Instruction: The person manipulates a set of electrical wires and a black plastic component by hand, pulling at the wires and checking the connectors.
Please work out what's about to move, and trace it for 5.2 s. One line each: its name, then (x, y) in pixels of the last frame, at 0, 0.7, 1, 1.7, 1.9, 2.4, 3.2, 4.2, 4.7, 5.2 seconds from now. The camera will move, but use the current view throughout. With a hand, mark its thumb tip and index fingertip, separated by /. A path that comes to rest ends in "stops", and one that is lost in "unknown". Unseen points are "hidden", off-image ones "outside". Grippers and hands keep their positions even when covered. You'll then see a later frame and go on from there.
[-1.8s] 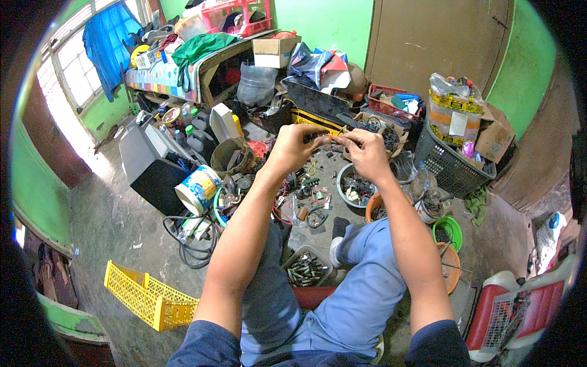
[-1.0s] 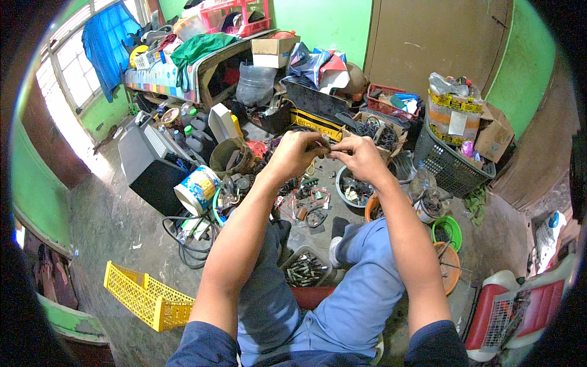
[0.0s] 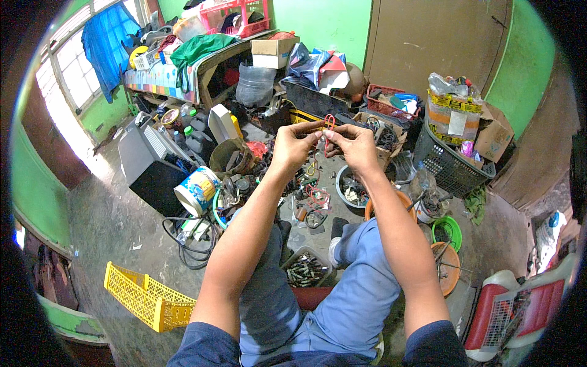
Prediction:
thin red electrical wire: (328, 131) (329, 131) (333, 126) (329, 130) (332, 129) (333, 132) (337, 131) (322, 144) (330, 125) (332, 126)
left hand: (324, 134)/(321, 126) (325, 133)/(324, 127) (330, 135)/(329, 128) (321, 133)/(327, 131) (323, 132)/(331, 131) (326, 133)/(333, 133) (331, 137)/(333, 140) (320, 149)/(317, 144) (312, 127)/(310, 123) (321, 127)/(319, 123)
right hand: (327, 132)/(326, 133) (331, 128)/(328, 130) (334, 126)/(332, 127) (336, 123)/(330, 121) (338, 122)/(334, 122) (338, 121)/(337, 125) (346, 118)/(344, 126) (325, 149)/(323, 142) (329, 132)/(328, 137) (331, 127)/(328, 131)

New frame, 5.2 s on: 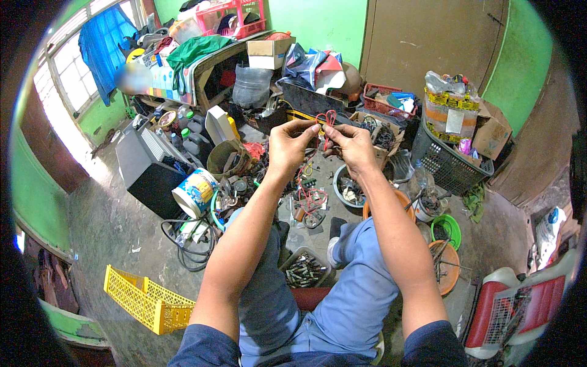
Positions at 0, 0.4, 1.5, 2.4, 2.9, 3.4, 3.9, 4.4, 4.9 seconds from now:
thin red electrical wire: (327, 126) (326, 125) (325, 121) (328, 126) (326, 129) (334, 125) (335, 124) (330, 132) (318, 143)
left hand: (317, 127)/(315, 124) (320, 131)/(317, 123) (309, 126)/(307, 122) (320, 136)/(317, 129) (317, 142)/(316, 136) (319, 137)/(317, 133) (322, 141)/(313, 147) (317, 159)/(310, 154) (314, 145)/(306, 138)
right hand: (327, 128)/(324, 131) (325, 128)/(323, 132) (325, 125)/(322, 130) (325, 128)/(323, 130) (322, 132)/(320, 134) (332, 123)/(328, 123) (336, 120)/(330, 123) (330, 137)/(330, 137) (320, 144)/(319, 147)

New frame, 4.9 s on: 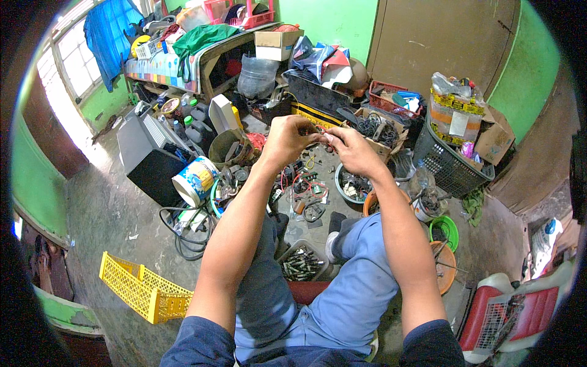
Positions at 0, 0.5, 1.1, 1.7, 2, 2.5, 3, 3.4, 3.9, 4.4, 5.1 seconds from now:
thin red electrical wire: (325, 136) (321, 126) (342, 109) (328, 107) (329, 107) (334, 109) (361, 113) (338, 117) (326, 124) (319, 128) (323, 132)
left hand: (320, 137)/(312, 129) (317, 128)/(310, 121) (313, 112)/(310, 110) (321, 112)/(319, 113) (323, 117)/(322, 112) (327, 121)/(322, 111) (329, 135)/(328, 130) (322, 136)/(319, 131) (320, 129)/(317, 122) (316, 119)/(297, 117) (309, 114)/(297, 112)
right hand: (326, 137)/(324, 140) (323, 134)/(323, 130) (344, 110)/(337, 119) (329, 108)/(323, 115) (326, 111)/(321, 114) (330, 110)/(325, 114) (361, 108)/(353, 108) (339, 118)/(337, 123) (326, 131)/(321, 128) (318, 130)/(310, 128) (324, 127)/(314, 135)

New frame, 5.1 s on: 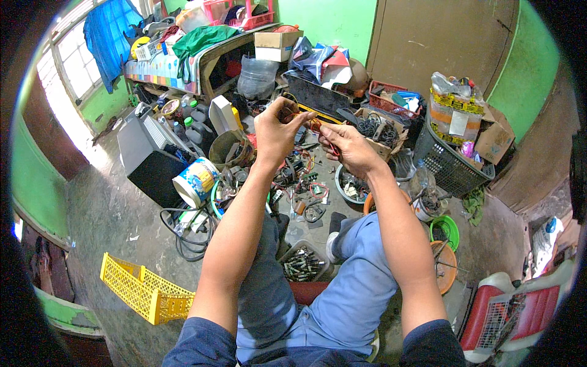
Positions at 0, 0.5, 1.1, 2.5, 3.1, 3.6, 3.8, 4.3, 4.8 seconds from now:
thin red electrical wire: (322, 132) (324, 131) (343, 117) (332, 119) (351, 118) (358, 123) (358, 112) (347, 123) (333, 136)
left hand: (309, 115)/(296, 113) (310, 112)/(300, 113) (313, 106)/(311, 105) (328, 133)/(323, 127) (334, 149)/(328, 145) (335, 136)/(334, 141) (340, 144)/(341, 145) (324, 149)/(319, 144) (322, 134)/(316, 129)
right hand: (324, 127)/(313, 135) (321, 124)/(315, 133) (344, 110)/(337, 120) (333, 113)/(326, 115) (353, 110)/(342, 109) (365, 106)/(353, 107) (356, 104)/(350, 106) (348, 121)/(349, 120) (328, 141)/(330, 140)

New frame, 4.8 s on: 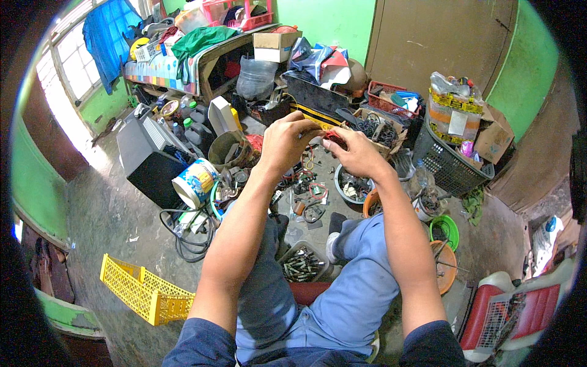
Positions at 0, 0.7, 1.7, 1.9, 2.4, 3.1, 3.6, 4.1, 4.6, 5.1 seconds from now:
thin red electrical wire: (331, 137) (365, 109) (352, 111) (350, 111) (348, 123) (364, 124) (333, 132) (345, 127) (356, 122) (352, 124)
left hand: (321, 135)/(314, 129) (232, 95)/(239, 114) (319, 118)/(312, 102) (320, 118)/(320, 102) (322, 141)/(338, 113) (336, 148)/(325, 147) (321, 147)/(314, 137) (309, 130)/(300, 130) (334, 148)/(327, 148) (335, 155)/(325, 157)
right hand: (326, 142)/(329, 140) (404, 111)/(398, 116) (351, 109)/(343, 122) (349, 109)/(342, 120) (353, 104)/(340, 116) (371, 104)/(362, 118) (317, 134)/(323, 149) (336, 125)/(337, 142) (372, 102)/(350, 120) (359, 109)/(348, 122)

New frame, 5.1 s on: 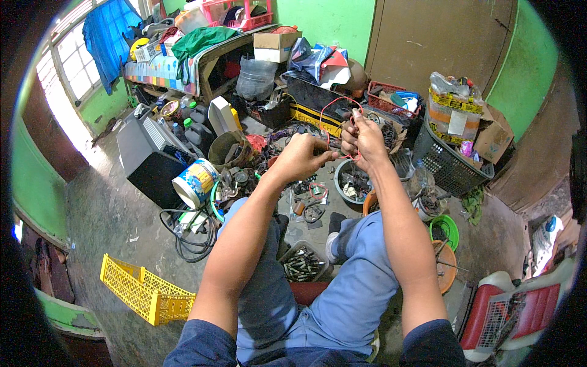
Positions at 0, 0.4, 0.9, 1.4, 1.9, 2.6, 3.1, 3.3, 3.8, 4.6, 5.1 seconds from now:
thin red electrical wire: (352, 124) (337, 124) (333, 140) (349, 136) (357, 134) (351, 136) (350, 149) (351, 150) (336, 148) (343, 137) (354, 125)
left hand: (336, 155)/(326, 157) (334, 140)/(328, 141) (316, 120)/(316, 123) (308, 138)/(319, 128) (332, 137)/(338, 127) (336, 141)/(334, 137) (328, 158)/(320, 156) (322, 157)/(318, 152) (323, 140)/(320, 131) (339, 141)/(337, 134) (347, 140)/(345, 134)
right hand: (359, 109)/(348, 122) (337, 113)/(333, 139) (310, 151)/(322, 161) (355, 102)/(352, 136) (378, 101)/(360, 125) (361, 106)/(351, 115) (367, 100)/(361, 126) (362, 102)/(357, 132) (333, 121)/(324, 142) (360, 102)/(345, 120) (375, 107)/(350, 110)

